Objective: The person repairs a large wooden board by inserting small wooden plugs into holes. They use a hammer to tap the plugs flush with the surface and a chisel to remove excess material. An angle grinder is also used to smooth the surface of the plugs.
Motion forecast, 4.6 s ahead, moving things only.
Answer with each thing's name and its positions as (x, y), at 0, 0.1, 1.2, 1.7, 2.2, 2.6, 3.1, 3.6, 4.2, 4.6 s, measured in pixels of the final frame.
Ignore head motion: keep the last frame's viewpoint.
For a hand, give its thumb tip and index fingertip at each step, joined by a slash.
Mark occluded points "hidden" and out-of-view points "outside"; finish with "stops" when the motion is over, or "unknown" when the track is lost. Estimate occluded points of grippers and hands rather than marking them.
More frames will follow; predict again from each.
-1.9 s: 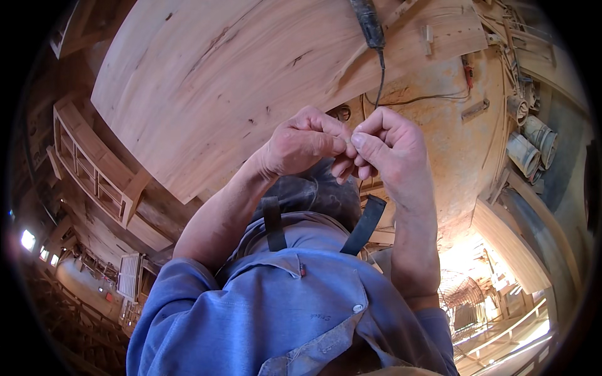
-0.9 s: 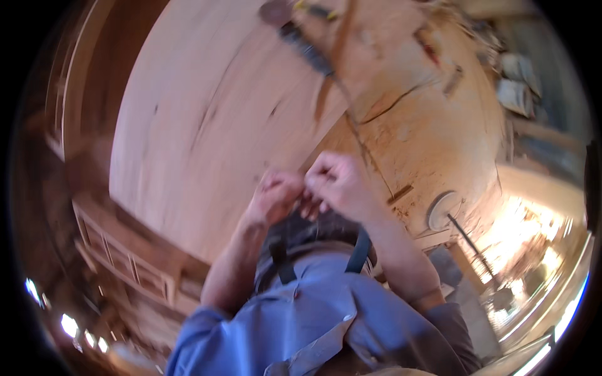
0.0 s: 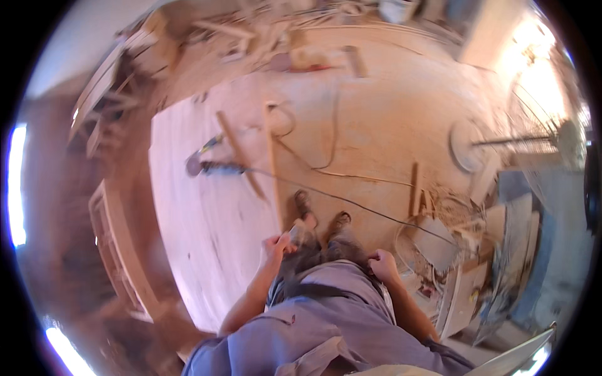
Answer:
hatchet with wooden handle: (357, 62) (357, 62) (357, 62) (357, 62) (357, 62) (357, 62) (357, 62) (373, 70) (310, 60) (245, 81)
left hand: (287, 234)/(289, 248) (284, 226)/(287, 239) (207, 101)/(205, 98) (209, 103)/(207, 98) (211, 104)/(207, 99) (208, 103)/(206, 103) (187, 120)/(185, 120) (188, 113)/(186, 113) (207, 103)/(205, 100) (210, 101)/(207, 97)
right hand: (370, 261)/(369, 260) (367, 259)/(366, 257) (245, 101)/(245, 85) (248, 104)/(248, 87) (246, 104)/(247, 87) (243, 106)/(245, 90) (330, 91)/(332, 86) (372, 85)/(375, 86) (301, 68)/(303, 66) (240, 81)/(241, 77)

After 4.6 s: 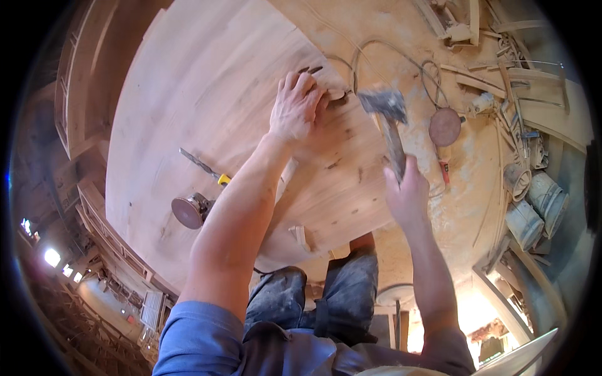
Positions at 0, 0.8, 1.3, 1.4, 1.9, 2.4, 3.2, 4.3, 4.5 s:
hatchet with wooden handle: (394, 143) (382, 136) (381, 137) (382, 136) (378, 126) (385, 132) (374, 157) (349, 169) (349, 168)
small oblong wooden plug: (335, 94) (332, 96) (323, 96) (322, 97) (322, 94) (328, 95) (324, 96) (292, 104) (274, 132)
left hand: (319, 101)/(324, 92) (325, 105)/(324, 98) (304, 102)/(304, 80) (303, 101)/(302, 81) (306, 97)/(305, 84) (313, 93)/(311, 93) (307, 100)/(312, 89) (275, 109)/(283, 101) (281, 159)/(281, 147)
right hand: (388, 172)/(400, 160) (381, 161)/(391, 147) (377, 162)/(388, 150) (375, 161)/(387, 149) (374, 155)/(387, 143) (372, 158)/(386, 146) (363, 183)/(375, 178) (349, 194)/(360, 186) (350, 189)/(362, 179)

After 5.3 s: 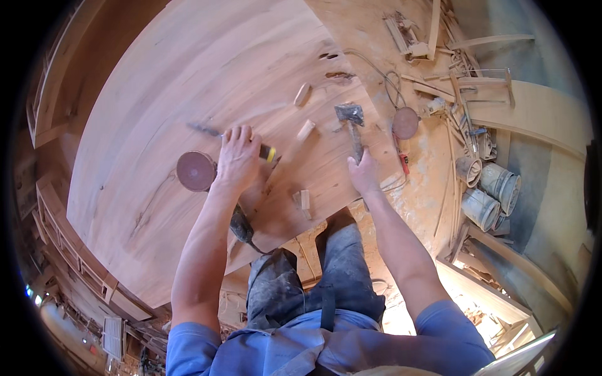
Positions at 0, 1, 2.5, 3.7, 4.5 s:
hatchet with wooden handle: (356, 140) (429, 183) (417, 177) (431, 80) (428, 138)
chisel with yellow and gray handle: (237, 142) (397, 93) (350, 46) (366, 51) (338, 39)
left hand: (253, 152)/(257, 141) (421, 109)/(417, 102) (373, 15)/(364, 27) (393, 57)/(386, 57) (362, 26)/(357, 33)
right hand: (350, 157)/(360, 149) (417, 183)/(420, 184) (405, 183)/(407, 183) (433, 106)/(437, 98) (415, 150)/(418, 143)

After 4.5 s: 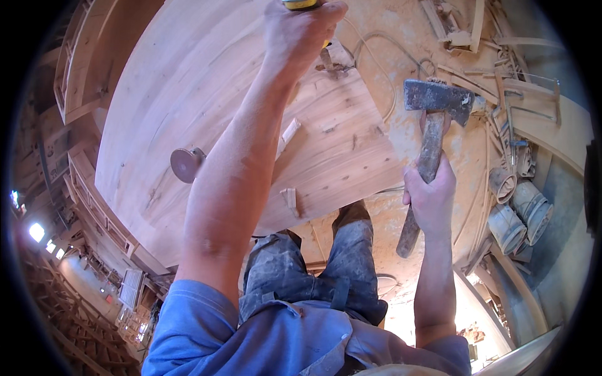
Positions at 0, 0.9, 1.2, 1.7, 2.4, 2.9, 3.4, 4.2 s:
hatchet with wooden handle: (430, 155) (429, 146) (418, 182) (507, 136) (420, 181) (454, 130) (409, 90) (451, 89)
chisel with yellow and gray handle: (315, 28) (280, 37) (315, 29) (356, 16) (298, 33) (341, 12) (302, 27) (317, 30)
left hand: (338, 9)/(330, 19) (279, 3)/(278, 13) (334, 8)/(324, 20) (376, 24)/(365, 28) outside/(294, 7) (350, 15)/(344, 21) (322, 22)/(317, 27) outside
right hand: (408, 168)/(417, 159) (412, 158)/(421, 148) (402, 189)/(407, 184) (461, 128)/(471, 130) (403, 189)/(408, 183) (430, 142)/(438, 127) (411, 128)/(420, 109) (433, 111)/(443, 91)

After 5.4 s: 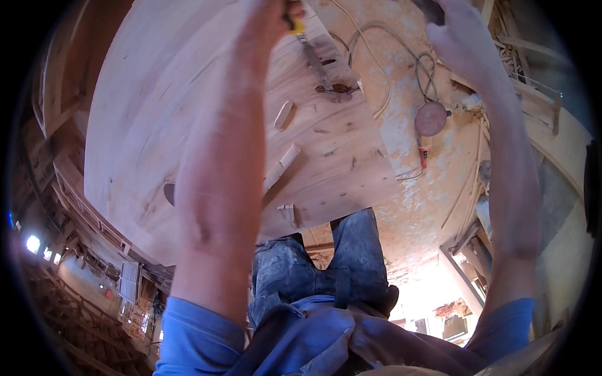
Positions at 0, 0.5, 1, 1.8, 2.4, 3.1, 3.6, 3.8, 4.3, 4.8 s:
hatchet with wooden handle: (431, 11) (444, 55) (458, 57) (487, 62) (361, 200) stops
chisel with yellow and gray handle: (297, 28) (328, 42) (325, 40) (318, 36) (220, 84) (221, 89) stops
small oblong wooden plug: (283, 115) (283, 115) (283, 115) (283, 115) (283, 115) (283, 115) (298, 110) (333, 103) (357, 93) (349, 90)
left hand: outside outside/(327, 8) outside/(343, 4) outside (254, 85)/(241, 62) (252, 97)/(245, 71) (259, 95)/(249, 69) (256, 96)/(248, 69) stops
right hand: (441, 32)/outside (460, 82)/(451, 32) (514, 83)/(489, 17) (478, 49)/outside (359, 186)/(362, 164) (285, 134)/(287, 132) (314, 115)/(308, 106) (337, 109)/(340, 105) (362, 97)/(364, 89) (361, 97)/(359, 88)

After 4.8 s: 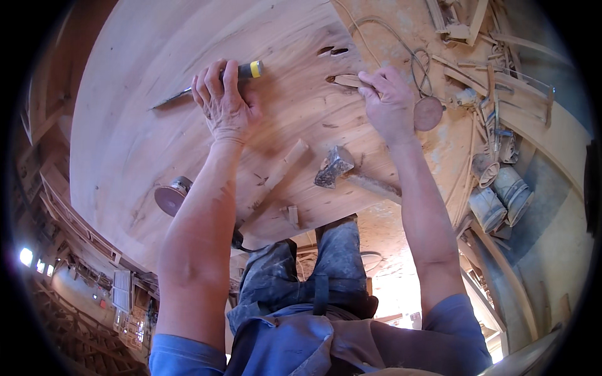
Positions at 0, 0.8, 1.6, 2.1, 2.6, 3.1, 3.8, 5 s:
hatchet with wooden handle: (359, 180) (362, 180) (393, 143) (393, 136) (388, 134) (388, 139) (379, 124) (376, 114)
small oblong wooden plug: (351, 81) (349, 76) (353, 76) (350, 77) (344, 77) (344, 78) (335, 78) (335, 78)
left hand: (244, 91)/(236, 60) (253, 90)/(248, 62) (325, 104)/(344, 90) (318, 109)/(341, 95) (319, 111)/(334, 96) (315, 106)/(324, 99) (301, 114)/(318, 100) (300, 114)/(313, 99)
right hand: (362, 87)/(361, 78) (367, 195)/(370, 175) (374, 149)/(383, 144) (375, 143)/(385, 137) (369, 145)/(379, 135) (369, 150)/(384, 137) (369, 142)/(382, 127) (377, 136)/(388, 118)

